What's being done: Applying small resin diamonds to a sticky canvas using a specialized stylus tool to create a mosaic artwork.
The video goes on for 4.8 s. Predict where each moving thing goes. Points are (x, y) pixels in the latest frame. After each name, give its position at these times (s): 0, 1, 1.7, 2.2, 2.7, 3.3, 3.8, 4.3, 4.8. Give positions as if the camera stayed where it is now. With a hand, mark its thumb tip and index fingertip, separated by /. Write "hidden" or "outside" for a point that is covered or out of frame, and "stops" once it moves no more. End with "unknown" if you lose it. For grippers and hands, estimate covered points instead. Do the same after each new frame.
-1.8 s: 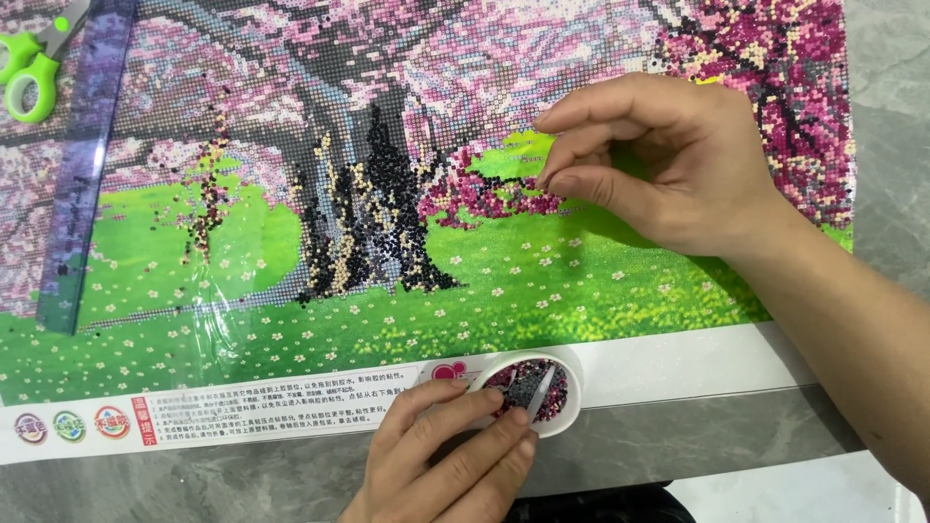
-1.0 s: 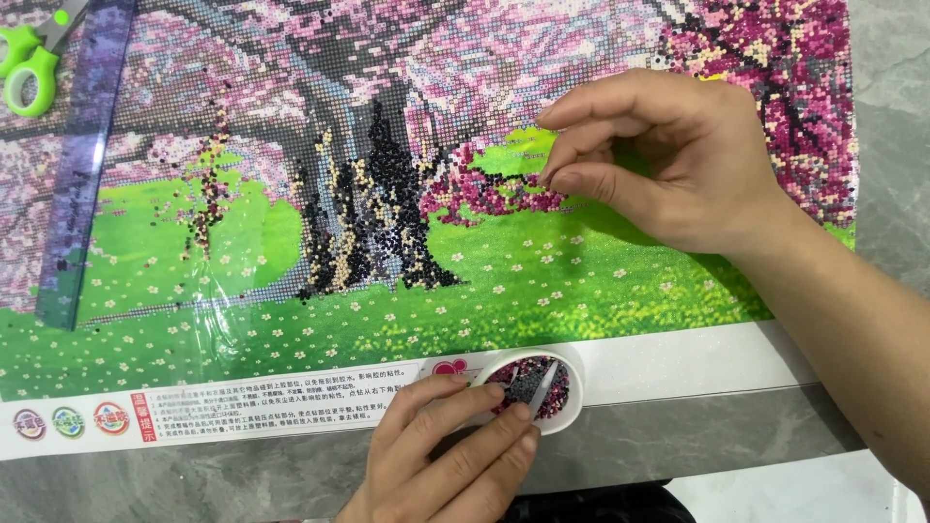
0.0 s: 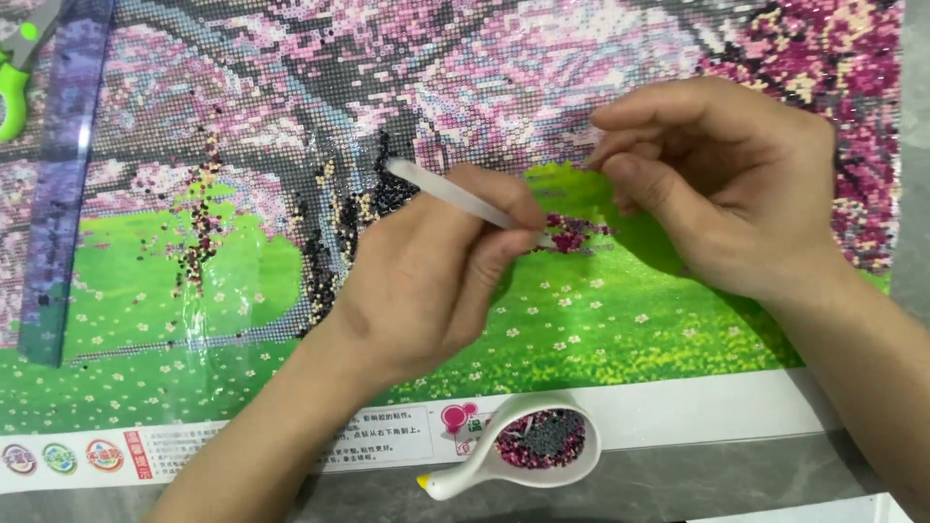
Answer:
translucent white stylus pen: (465, 202) (482, 198) (458, 190) (474, 207) (468, 203) (478, 202) (470, 192) (380, 220) (486, 274)
left hand: (518, 232)/(526, 223) (527, 221)/(525, 210) (523, 206)/(514, 194) (535, 215)/(526, 200) (533, 214)/(523, 202) (535, 209)/(530, 196) (527, 205)/(528, 195) (460, 228)/(468, 208) (528, 337)/(532, 312)
right hand: (606, 158)/(607, 113) (602, 167)/(601, 124) (601, 170)/(600, 123) (600, 170)/(603, 122) (598, 166)/(603, 118) (597, 165)/(601, 117) (600, 168)/(599, 121) (613, 186)/(613, 169) (615, 256)/(616, 200)

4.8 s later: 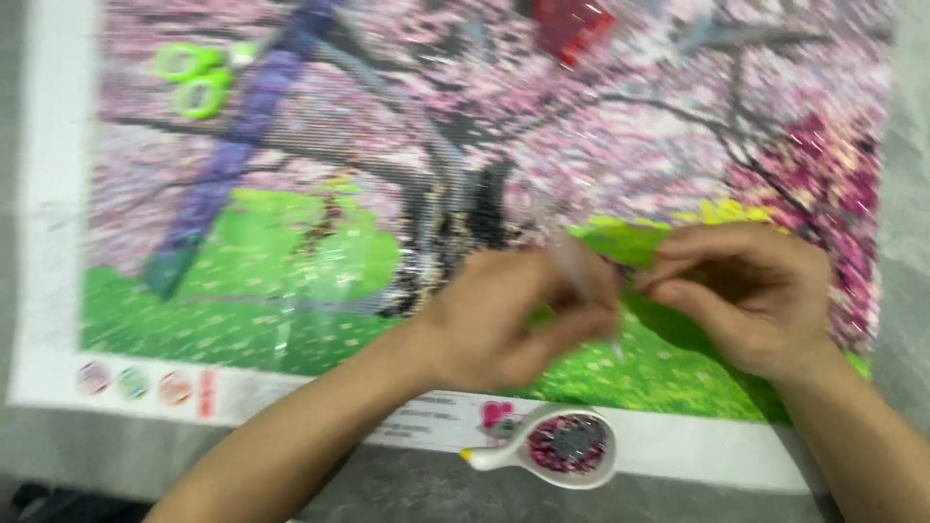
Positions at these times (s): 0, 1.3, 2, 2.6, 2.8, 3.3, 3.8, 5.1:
translucent white stylus pen: (575, 273) (575, 392) stops
transparent blue ruler: (244, 142) (417, 124) (547, 284) (539, 280) (541, 283) (537, 286) (551, 282) (534, 287)
left hand: (601, 322)/(606, 306) (310, 251)/(293, 215) (465, 300)/(490, 273) (503, 314)/(515, 282) (526, 334)/(516, 307) (504, 320)/(497, 311) (521, 298)/(523, 290) (375, 331)/(409, 330)
right hand: (656, 294)/(663, 251) (601, 410)/(596, 407) (607, 328)/(576, 308) (600, 323)/(563, 293) (604, 323)/(563, 288) (600, 325)/(565, 297) (596, 319)/(567, 268) (634, 294)/(626, 217)

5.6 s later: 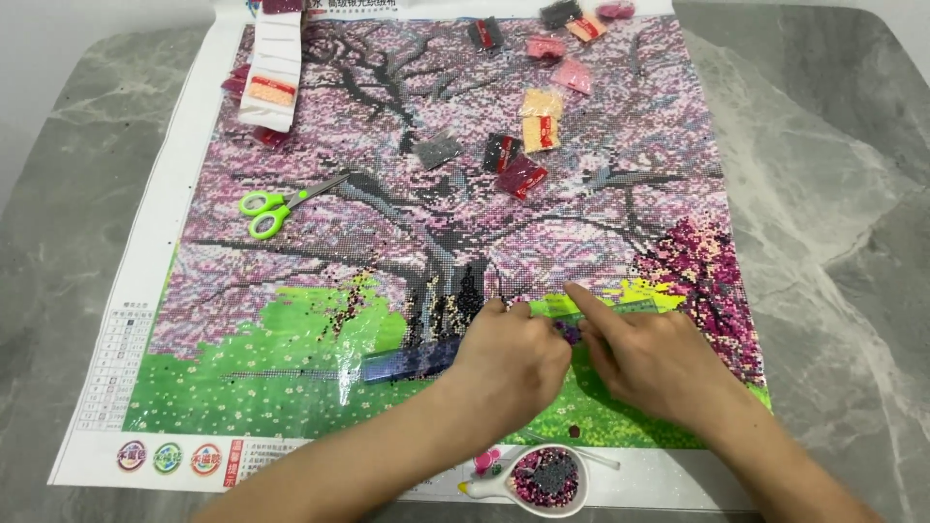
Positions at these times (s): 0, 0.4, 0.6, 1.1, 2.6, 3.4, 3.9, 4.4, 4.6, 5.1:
translucent white stylus pen: (559, 449) (559, 449) (559, 449) (559, 449) hidden (554, 411) (544, 407) (469, 394) (457, 384) (474, 417)
transparent blue ruler: (570, 331) (550, 334) (521, 335) (528, 336) (212, 217) (212, 272) stops
left hand: (553, 355)/(540, 365) (520, 343)/(512, 352) (501, 366)/(484, 336) (520, 362)/(494, 314) (199, 257)/(187, 273) (501, 413)/(510, 382) (512, 392)/(512, 387) (512, 408)/(504, 388) (503, 399)/(502, 390) (511, 424)/(508, 421)
right hand: (588, 337)/(567, 286) (591, 339)/(569, 287) (590, 336)/(568, 286) (589, 324)/(585, 287) outside (610, 440)/(628, 440) (578, 427)/(586, 419) (568, 421)/(574, 419) (562, 420)/(560, 415) (572, 441)/(577, 416)

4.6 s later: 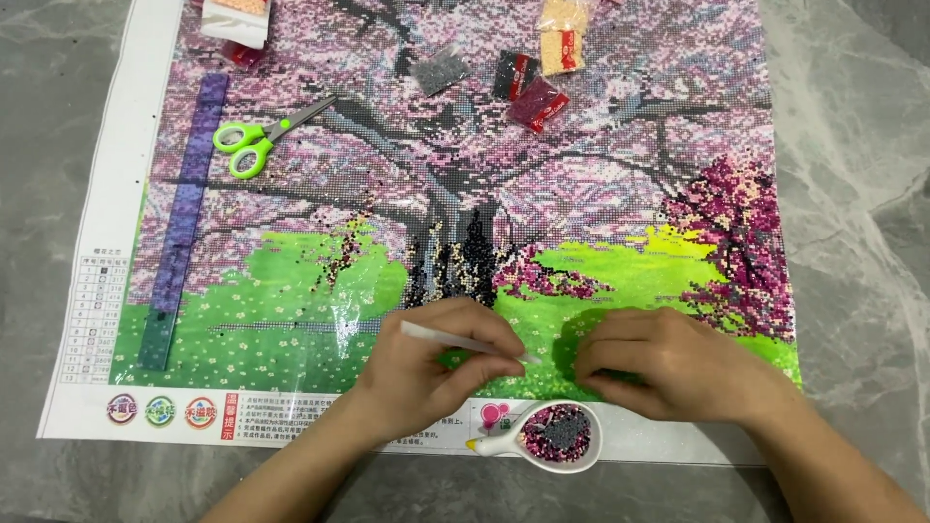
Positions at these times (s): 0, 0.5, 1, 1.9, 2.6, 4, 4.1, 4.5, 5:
translucent white stylus pen: (465, 343) (483, 374) (491, 382) (486, 370) (494, 359) (503, 367) (502, 367) (500, 361) (499, 356)
left hand: (520, 365)/(519, 356) (532, 397)/(527, 393) (542, 397)/(537, 399) (529, 394)/(526, 388) (525, 386)/(509, 366) (536, 398)/(520, 382) (534, 397)/(518, 380) (531, 391)/(515, 372) (531, 382)/(513, 367)
right hand: (581, 384)/(578, 379) (596, 411)/(602, 385) (592, 415)/(605, 392) (595, 409)/(613, 386) (599, 416)/(616, 378) stops

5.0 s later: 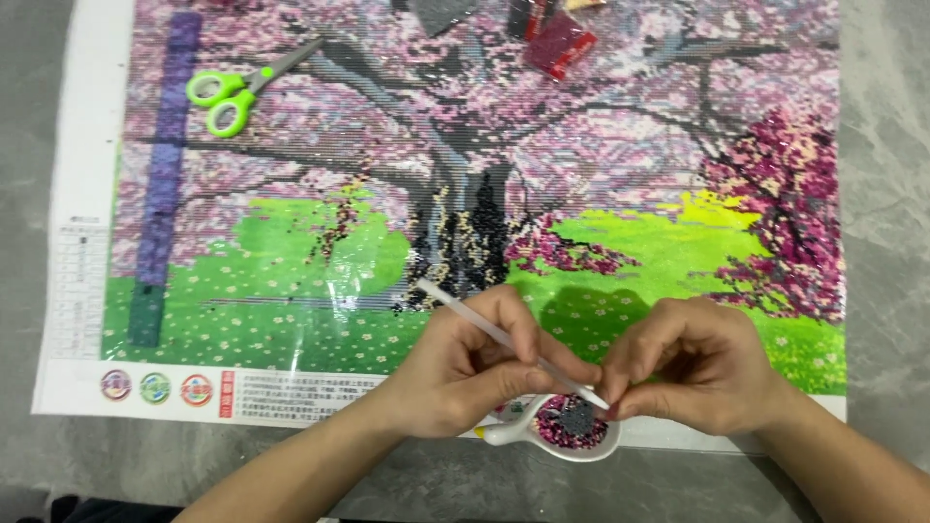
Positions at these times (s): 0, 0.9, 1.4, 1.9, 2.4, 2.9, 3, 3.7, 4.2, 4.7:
translucent white stylus pen: (511, 343) (205, 344) (208, 321) (199, 322) (200, 322) (203, 319) (205, 319) (212, 349) (462, 258) (494, 276)
small red wax piece: (610, 411) (576, 322) (595, 316) (598, 322) (594, 322) (591, 322) (591, 322) hidden hidden hidden
left hand: (548, 376)/(528, 358) (247, 326)/(256, 322) (240, 315)/(243, 295) (238, 315)/(241, 297) (236, 317)/(241, 301) (241, 314)/(240, 299) (242, 315)/(243, 300) (286, 379)/(260, 366) (521, 300)/(490, 283) (553, 309)/(538, 294)
right hand: (622, 414)/(640, 376) (587, 320)/(592, 313) (608, 308)/(608, 300) (610, 311)/(609, 304) (608, 312)/(605, 305) (604, 313)/(600, 305) (605, 313)/(599, 308) (620, 298)/(635, 284) (617, 300)/(612, 281) (597, 363)/(585, 347)

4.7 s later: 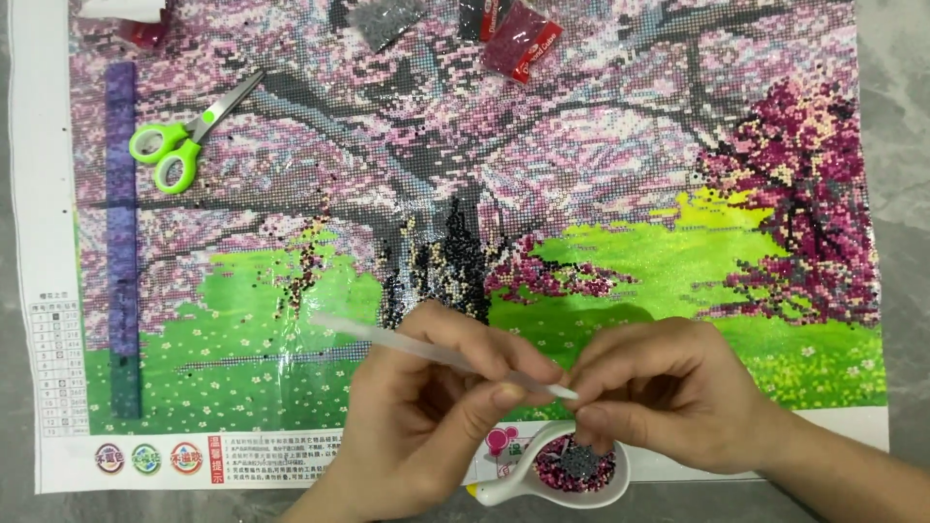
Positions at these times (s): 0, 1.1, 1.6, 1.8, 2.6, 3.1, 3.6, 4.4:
translucent white stylus pen: (443, 356) (461, 411) (456, 399) (456, 402) (479, 434) (484, 501) (491, 385) (517, 391)
left hand: (515, 391)/(498, 372) (529, 415)/(538, 413) (536, 415)/(527, 394) (539, 415)/(530, 398) (547, 429)/(548, 433) (556, 455)/(578, 452) (522, 372)/(535, 360) (483, 416)/(545, 361)
right hand: (585, 423)/(569, 406) (594, 411)/(578, 393) (590, 424)/(585, 405) (590, 423)/(584, 404) (593, 427)/(588, 414) (589, 419)/(587, 401) (592, 377)/(595, 364) (609, 324)/(606, 306)

